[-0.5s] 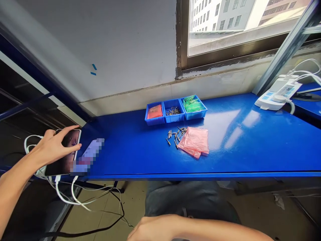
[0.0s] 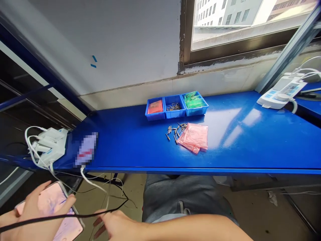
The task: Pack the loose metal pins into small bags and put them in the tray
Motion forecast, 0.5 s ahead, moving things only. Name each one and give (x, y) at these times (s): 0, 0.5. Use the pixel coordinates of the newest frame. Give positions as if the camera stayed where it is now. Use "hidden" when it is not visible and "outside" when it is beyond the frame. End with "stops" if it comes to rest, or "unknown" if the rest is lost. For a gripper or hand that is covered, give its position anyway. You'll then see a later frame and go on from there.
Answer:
smartphone with pink illustrated wallpaper: (76, 166) (89, 191)

